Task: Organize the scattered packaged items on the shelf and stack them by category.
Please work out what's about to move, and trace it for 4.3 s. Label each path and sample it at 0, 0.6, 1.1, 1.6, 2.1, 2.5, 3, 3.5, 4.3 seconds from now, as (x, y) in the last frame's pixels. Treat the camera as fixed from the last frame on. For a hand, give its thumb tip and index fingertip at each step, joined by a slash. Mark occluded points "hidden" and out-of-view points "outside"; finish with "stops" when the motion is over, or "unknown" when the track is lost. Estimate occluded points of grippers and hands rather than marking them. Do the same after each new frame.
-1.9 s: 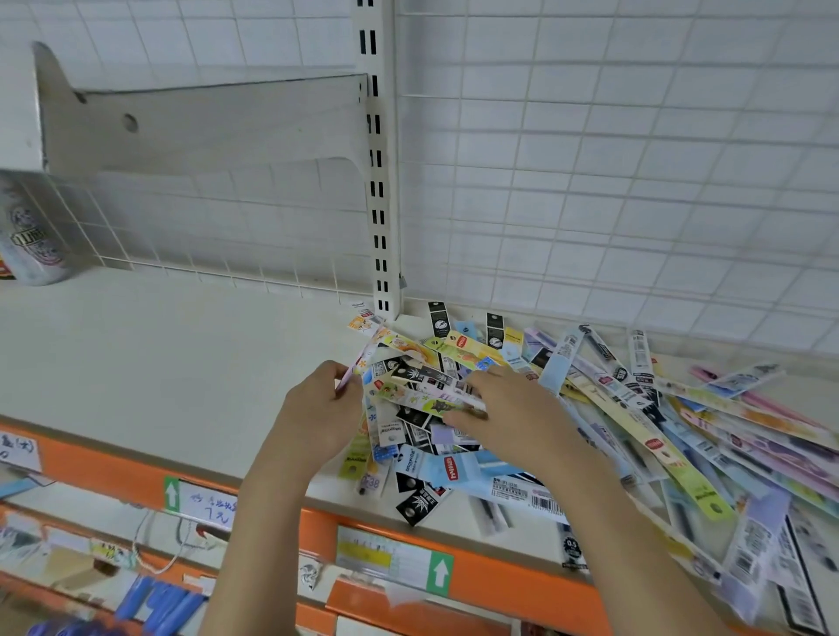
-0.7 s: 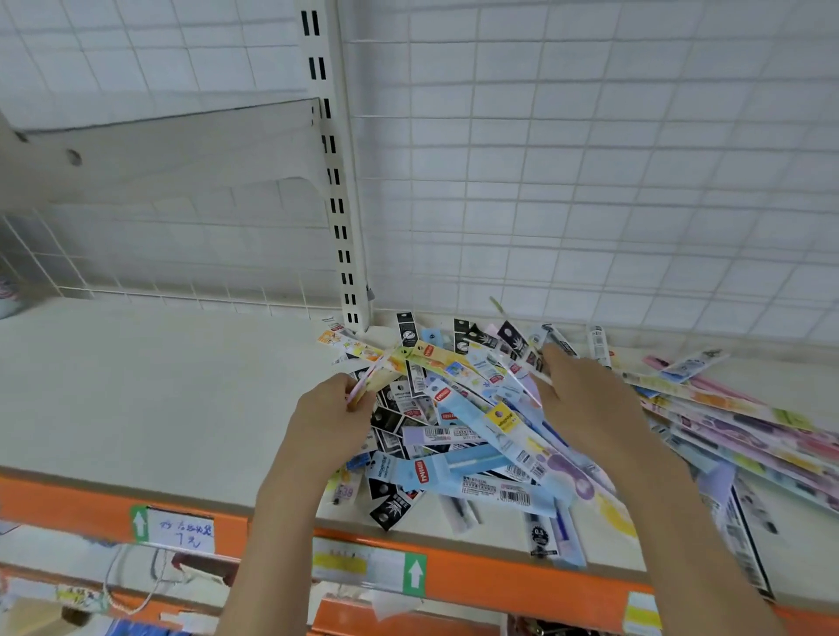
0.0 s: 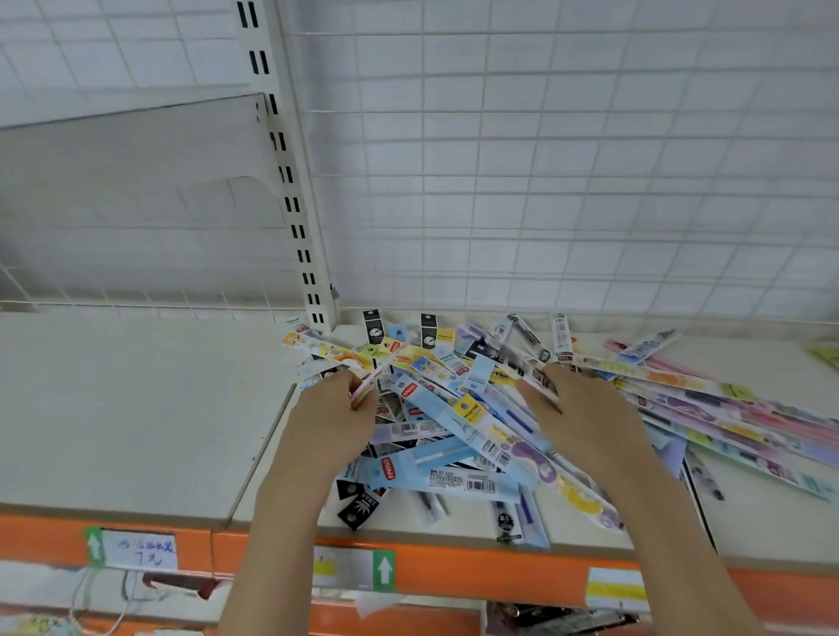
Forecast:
bunch of pink, blue and black refill packets: (366, 387) (431, 414) (434, 451) (432, 386) (408, 351) (334, 430) (361, 412) (320, 354) (375, 328)
bunch of yellow, black and blue refill packets: (527, 372) (540, 440) (643, 391) (650, 404) (621, 401) (541, 393) (505, 363) (471, 313) (511, 300)
left hand: (368, 384)/(359, 407) (426, 415)/(424, 445) (426, 460)/(435, 503) (468, 406)/(413, 426) (407, 390)/(422, 408) (342, 436)/(366, 433) (373, 408)/(366, 461) (330, 350)/(324, 388) (380, 334)/(371, 365)
right hand: (518, 376)/(545, 401) (544, 461)/(589, 477) (634, 409)/(650, 435) (631, 423)/(642, 421) (606, 425)/(630, 440) (549, 416)/(573, 435) (517, 379)/(543, 391) (469, 328)/(500, 338) (502, 321)/(514, 344)

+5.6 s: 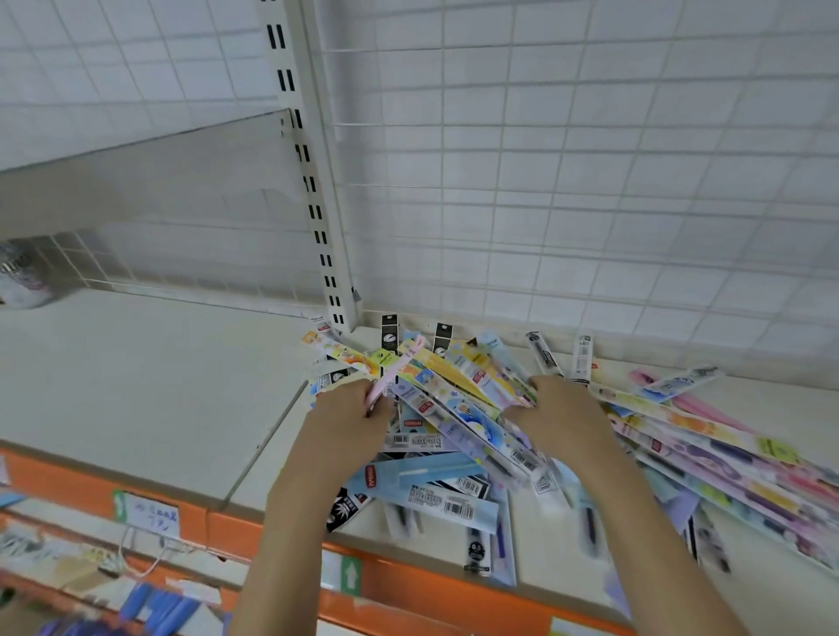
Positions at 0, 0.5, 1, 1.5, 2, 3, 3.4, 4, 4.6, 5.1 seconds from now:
bunch of pink, blue and black refill packets: (388, 379) (447, 384) (393, 354) (362, 371) (455, 387) (388, 383) (453, 417) (411, 380) (381, 362) (374, 356)
bunch of yellow, black and blue refill packets: (509, 376) (574, 372) (531, 384) (486, 377) (577, 377) (549, 399) (551, 396) (553, 395) (545, 398) (546, 408)
blue refill packet with red logo: (417, 469) (417, 469) (417, 469) (417, 469) (417, 469) (417, 469) (480, 465) (417, 395) hidden hidden
left hand: (383, 388)/(371, 416) (464, 404)/(418, 416) (396, 378)/(397, 385) (368, 385)/(366, 414) (454, 419)/(442, 424) (395, 405)/(365, 431) (462, 458)/(428, 454) (411, 409)/(385, 435) (369, 396)/(374, 405) (377, 373)/(370, 388)
right hand: (508, 405)/(523, 410) (572, 396)/(579, 409) (533, 411)/(552, 423) (502, 415)/(521, 428) (564, 402)/(594, 435) (552, 423)/(564, 427) (555, 420)/(560, 433) (554, 423)/(560, 437) (544, 423)/(556, 441) (541, 429)/(558, 442)

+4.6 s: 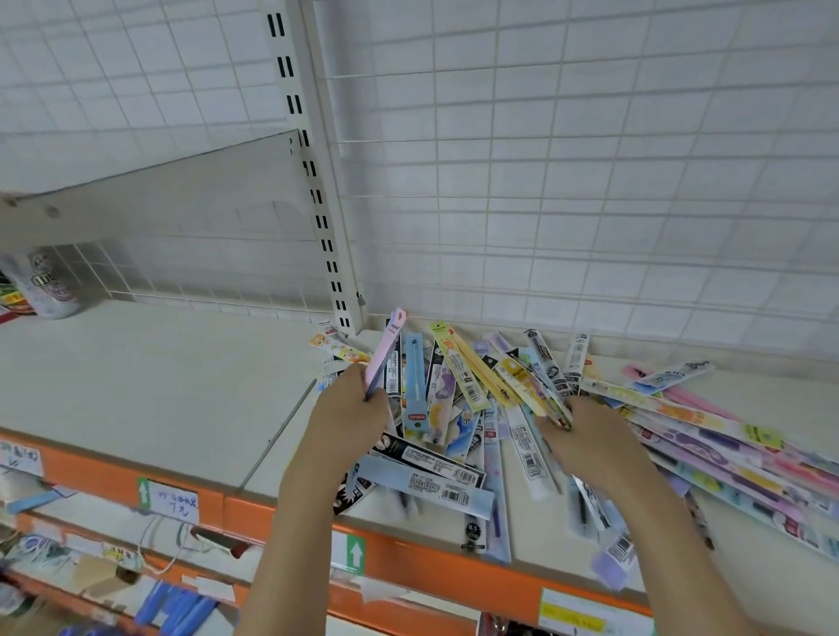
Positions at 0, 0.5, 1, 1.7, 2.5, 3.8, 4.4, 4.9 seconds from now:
bunch of pink, blue and black refill packets: (381, 357) (376, 353) (366, 354) (392, 331) (267, 359) (285, 367) (255, 365) (272, 368)
bunch of yellow, black and blue refill packets: (537, 389) (537, 399) (532, 408) (527, 408) (376, 369) (389, 419) (405, 405) (384, 463)
light blue refill packet with barcode: (426, 485) (426, 485) (426, 485) (426, 485) (426, 485) (426, 485) (426, 485) (406, 491)
left hand: (371, 388)/(375, 396) (379, 368)/(373, 382) (368, 365)/(362, 382) (384, 359)/(377, 357) (284, 359)/(298, 375) (310, 364)/(306, 390) (277, 369)/(257, 402) (291, 370)/(276, 402)
right hand: (536, 413)/(548, 431) (533, 418)/(549, 430) (535, 430)/(548, 432) (534, 433)/(545, 430) (423, 373)/(395, 347) (376, 450)/(400, 403) (410, 423)/(421, 389) (376, 509)/(401, 446)

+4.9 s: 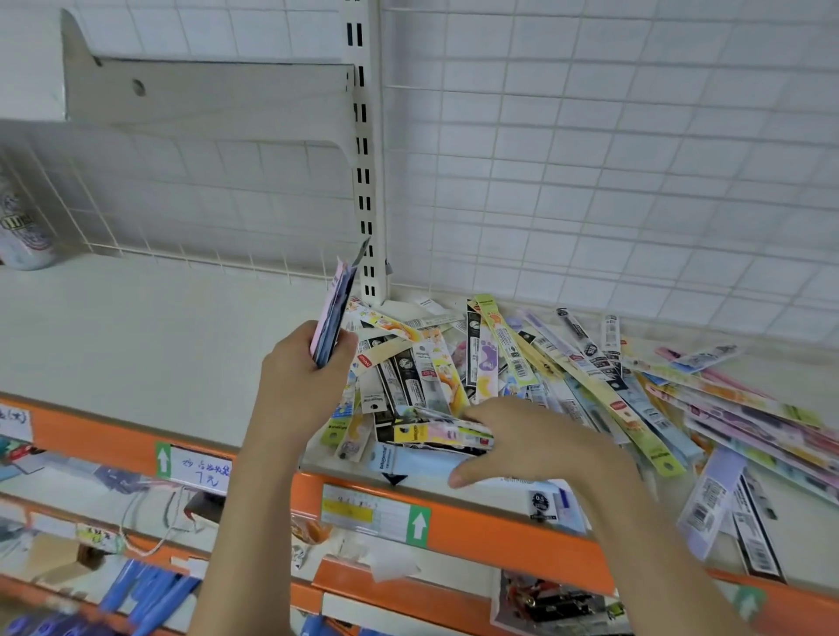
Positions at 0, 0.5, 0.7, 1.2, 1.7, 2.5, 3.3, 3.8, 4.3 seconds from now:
bunch of pink, blue and black refill packets: (330, 324) (360, 328) (390, 324) (524, 299) (513, 305) (556, 286) outside outside outside
bunch of yellow, black and blue refill packets: (439, 433) (505, 369) (545, 358) (638, 360) (652, 362) (675, 359) outside outside outside
light blue refill packet with barcode: (439, 467) (518, 406) (564, 387) hidden hidden hidden hidden hidden hidden
left hand: (348, 329)/(337, 361) (375, 334)/(366, 360) (399, 338)/(383, 362) (511, 320)/(505, 326) (524, 333)/(495, 337) (571, 301)/(552, 321) outside outside outside
right hand: (441, 479)/(451, 417) (499, 393)/(504, 375) (539, 379)/(564, 378) (650, 367)/(674, 367) (669, 367)/(690, 359) (719, 364)/(724, 353) outside outside outside

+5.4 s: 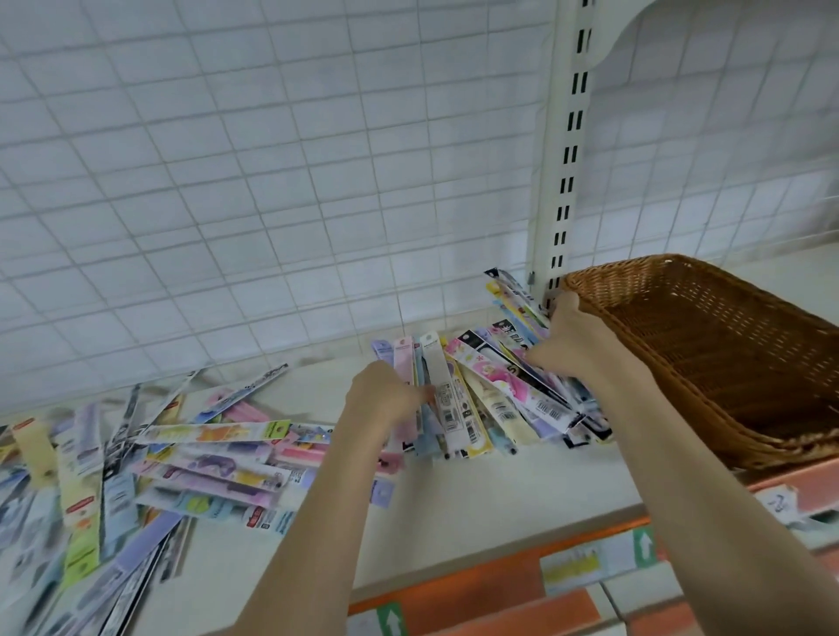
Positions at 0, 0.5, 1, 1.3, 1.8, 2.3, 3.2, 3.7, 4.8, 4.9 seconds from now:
bunch of pink, blue and black refill packets: (412, 393) (410, 402) (393, 400) stops
bunch of yellow, black and blue refill packets: (535, 321) (513, 346) (550, 338) stops
bunch of green-orange and blue refill packets: (216, 433) (216, 433) (216, 433) (216, 433) (179, 432) (184, 423) (201, 364) (211, 402) (176, 395) (171, 391)
left hand: (433, 387)/(404, 395) (409, 377)/(384, 364) (239, 443)/(246, 437) (126, 482)/(137, 489) outside outside outside/(0, 481) outside (39, 443)/(89, 429) (24, 428)/(61, 417)
right hand: (531, 351)/(561, 300) (491, 364)/(526, 345) (371, 393)/(377, 383) (296, 435)/(295, 439) (165, 423)/(177, 410) (162, 417)/(186, 420) (191, 400)/(196, 367) (216, 412)/(219, 406) (156, 403)/(174, 395) (149, 398)/(167, 394)

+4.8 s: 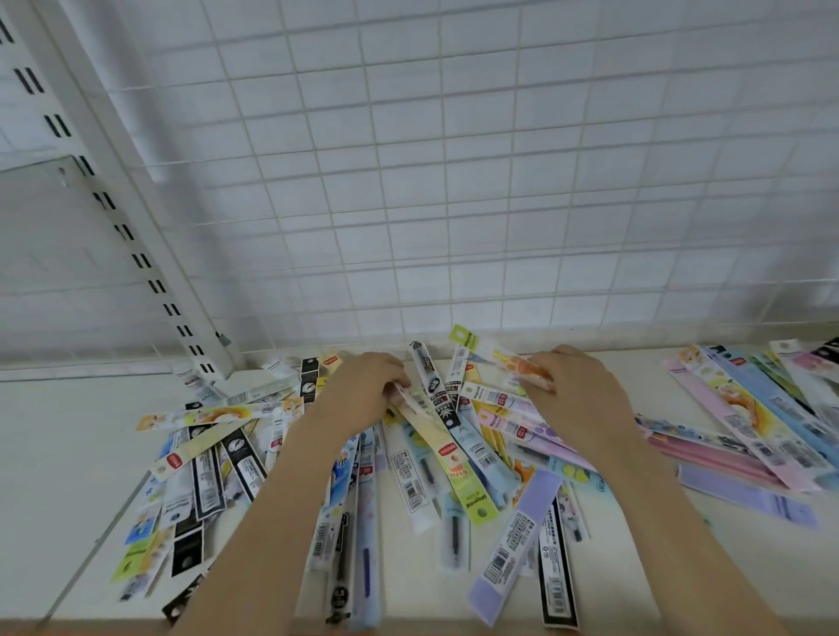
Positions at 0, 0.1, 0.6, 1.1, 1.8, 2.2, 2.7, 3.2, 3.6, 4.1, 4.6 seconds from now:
bunch of green-orange and blue refill packets: (509, 361) (509, 356) (507, 343) (533, 363) (513, 355) (499, 355) (442, 339) (478, 343) (524, 320) (494, 329) (492, 338)
bunch of black and white refill packets: hidden hidden (392, 334) (444, 353) (349, 339) (334, 378) (304, 394) (329, 398) (338, 387) (316, 398) (313, 405)
left hand: (382, 382)/(410, 377) (382, 366)/(403, 362) (387, 360)/(374, 369) (453, 361)/(419, 374) (351, 348)/(365, 369) (344, 389)/(345, 383) (305, 408)/(306, 440) (338, 403)/(323, 440) (348, 396)/(327, 436) (325, 404)/(312, 443) (333, 411)/(320, 446)
right hand: (522, 367)/(519, 361) (521, 361)/(517, 359) (519, 354)/(537, 369) (541, 383)/(559, 396) (519, 371)/(541, 399) (481, 372)/(515, 394) (441, 355)/(466, 366) (489, 374)/(502, 377) (495, 358)/(498, 371) (472, 366)/(475, 376) (472, 365)/(484, 362)

